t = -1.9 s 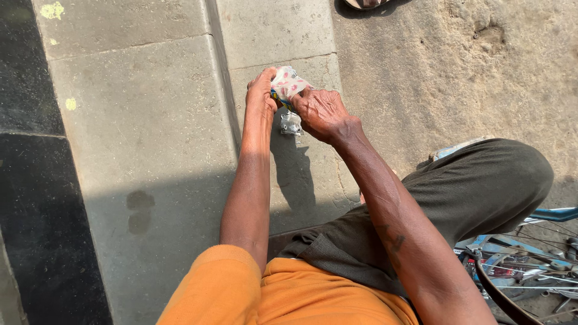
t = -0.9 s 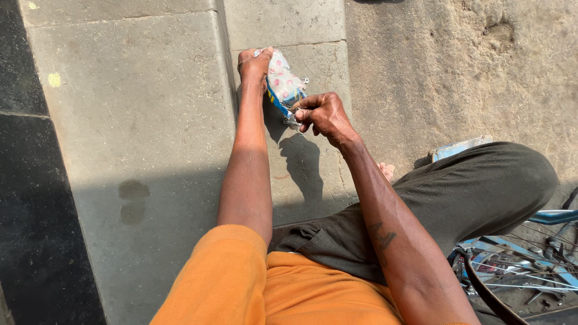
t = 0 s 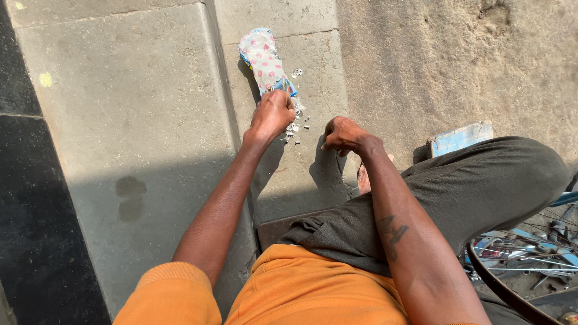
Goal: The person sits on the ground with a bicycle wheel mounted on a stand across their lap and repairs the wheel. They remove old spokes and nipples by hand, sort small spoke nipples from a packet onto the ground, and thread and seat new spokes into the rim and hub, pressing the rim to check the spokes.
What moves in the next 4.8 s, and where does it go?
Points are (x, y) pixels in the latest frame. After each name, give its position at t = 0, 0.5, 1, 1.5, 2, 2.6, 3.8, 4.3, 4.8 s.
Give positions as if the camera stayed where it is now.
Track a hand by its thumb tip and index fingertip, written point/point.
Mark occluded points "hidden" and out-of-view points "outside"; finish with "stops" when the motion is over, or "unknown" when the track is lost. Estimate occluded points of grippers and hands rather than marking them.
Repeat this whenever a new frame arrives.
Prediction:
small silver spoke nipple: hidden hidden hidden hidden (549, 218) (527, 238) (521, 237) (476, 185) (425, 126)
left hand: (290, 108)/(292, 109) (308, 123)/(306, 116) (323, 104)/(317, 99) (300, 51)/(301, 52) (292, 62)/(295, 51) (286, 59)/(282, 57) (298, 66)/(294, 69) (309, 54)/(311, 48) (385, 93)/(390, 87)
right hand: (325, 148)/(326, 144) (334, 134)/(328, 134) (317, 105)/(313, 103) (407, 51)/(406, 55) (546, 214)/(548, 221) (526, 238)/(529, 243) (518, 234)/(520, 240) (513, 221)/(518, 228) (425, 128)/(433, 114)

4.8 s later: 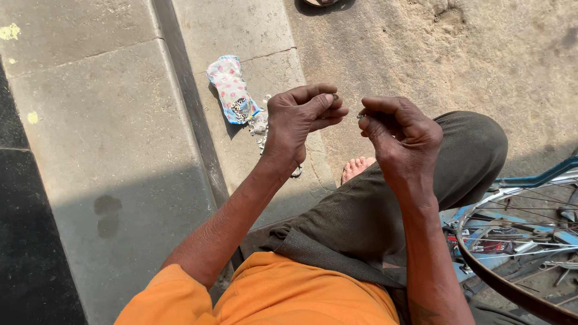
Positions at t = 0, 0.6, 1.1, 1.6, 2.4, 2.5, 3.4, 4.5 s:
rusty spoked bicycle wheel: (533, 242) (533, 242) (533, 242) (533, 242) (533, 242) outside outside outside
small silver spoke nipple: (360, 116) (375, 115) hidden hidden hidden hidden hidden hidden
left hand: (327, 94)/(333, 88) (366, 117)/(374, 105) (475, 237)/(491, 232) (531, 229)/(530, 228) (532, 271)/(510, 265) (527, 274)/(513, 272) (486, 290)/(469, 276) outside
right hand: (361, 118)/(364, 103) (374, 117)/(386, 105) (491, 250)/(509, 245) outside outside outside (539, 276)/(541, 276) outside

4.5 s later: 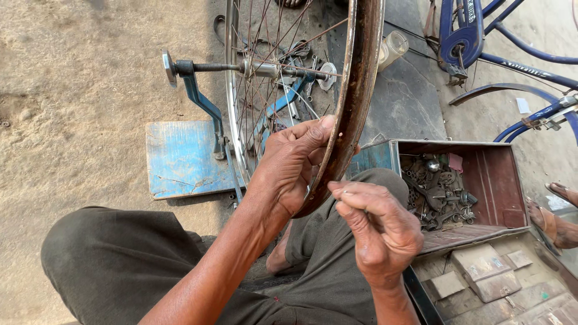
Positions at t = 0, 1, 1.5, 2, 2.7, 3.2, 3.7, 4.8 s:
rusty spoked bicycle wheel: (284, 70) (286, 75) (276, 73) (266, 74) (264, 75) (267, 74) (289, 69) (295, 64)
small silver spoke nipple: hidden (347, 173) (338, 168) (337, 167) (337, 164) hidden hidden hidden
left hand: (326, 119)/(342, 123) (331, 139)/(341, 142) (334, 141)/(344, 142) (335, 142)/(344, 143) (335, 141)/(345, 146) (336, 143)/(345, 137) (328, 134)/(335, 126) (319, 120)/(338, 111)
right hand: (342, 204)/(346, 198) (345, 178)/(356, 177) (342, 175)/(352, 163) (341, 173)/(353, 159) (341, 169)/(351, 157) (341, 161)/(355, 149) (344, 144)/(346, 136) (344, 139)/(349, 124)

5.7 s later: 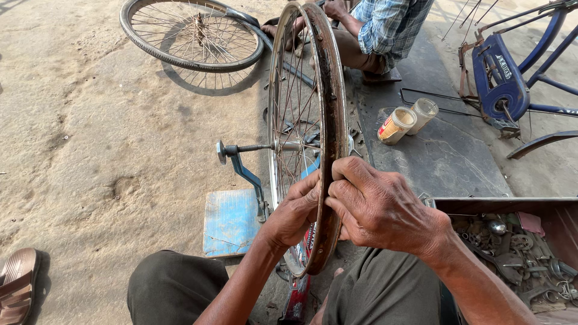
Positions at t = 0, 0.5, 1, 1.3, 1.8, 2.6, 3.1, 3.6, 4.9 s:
rusty spoked bicycle wheel: (305, 143) (306, 144) (307, 144) (307, 145) (310, 149) (315, 155) (314, 158) (311, 157) (289, 213)
left hand: (320, 188)/(336, 182) (319, 180)/(339, 175) (321, 185)/(335, 176) (323, 182)/(336, 176) (324, 183)/(340, 189) (325, 190)/(336, 200) (324, 182)/(338, 191) (321, 185)/(338, 180) (301, 199)/(310, 202)
right hand: (329, 206)/(331, 190) (361, 193)/(361, 183) (346, 207)/(346, 198) (340, 205)/(342, 194) (364, 211)/(366, 203) (442, 253)/(441, 252) outside outside outside

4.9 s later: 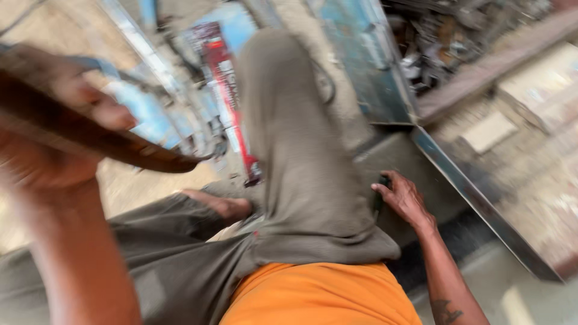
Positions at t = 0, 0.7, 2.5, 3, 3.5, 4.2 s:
rusty spoked bicycle wheel: (99, 90) (123, 85) hidden (119, 49) outside outside
ring-shaped metal spoke key: hidden hidden (196, 292) (196, 292) (220, 252) (267, 175)
left hand: (5, 67)/(44, 63) (9, 47)/(82, 46) unknown
right hand: (381, 186)/(388, 174) (398, 41)/(396, 33) unknown

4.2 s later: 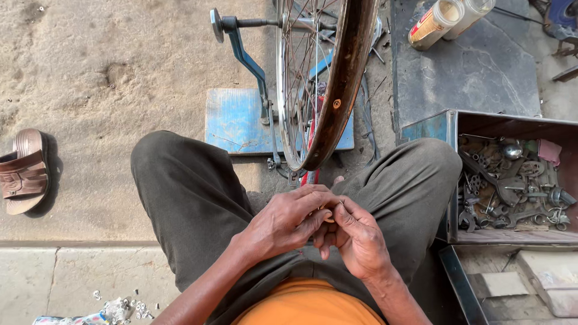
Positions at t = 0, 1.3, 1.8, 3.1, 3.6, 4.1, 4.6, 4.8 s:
rusty spoked bicycle wheel: (323, 34) (304, 30) (314, 46) (334, 61) stops
ring-shaped metal spoke key: (329, 217) (355, 152) (362, 118) (329, 136) (332, 166) (336, 166) (332, 171) (328, 169)
left hand: (328, 213)/(337, 196) (321, 105)/(304, 106) (341, 92)/(314, 92) (318, 108)/(318, 127) (330, 139)/(325, 155) (332, 144)/(328, 158) (318, 151)/(330, 155) (327, 155)/(319, 162)
right hand: (345, 204)/(321, 203) (352, 146)/(350, 136) (364, 119)/(367, 107) (327, 132)/(328, 121) (326, 153)/(327, 146) (338, 158)/(327, 162) (342, 160)/(328, 164) (332, 157)/(316, 156)

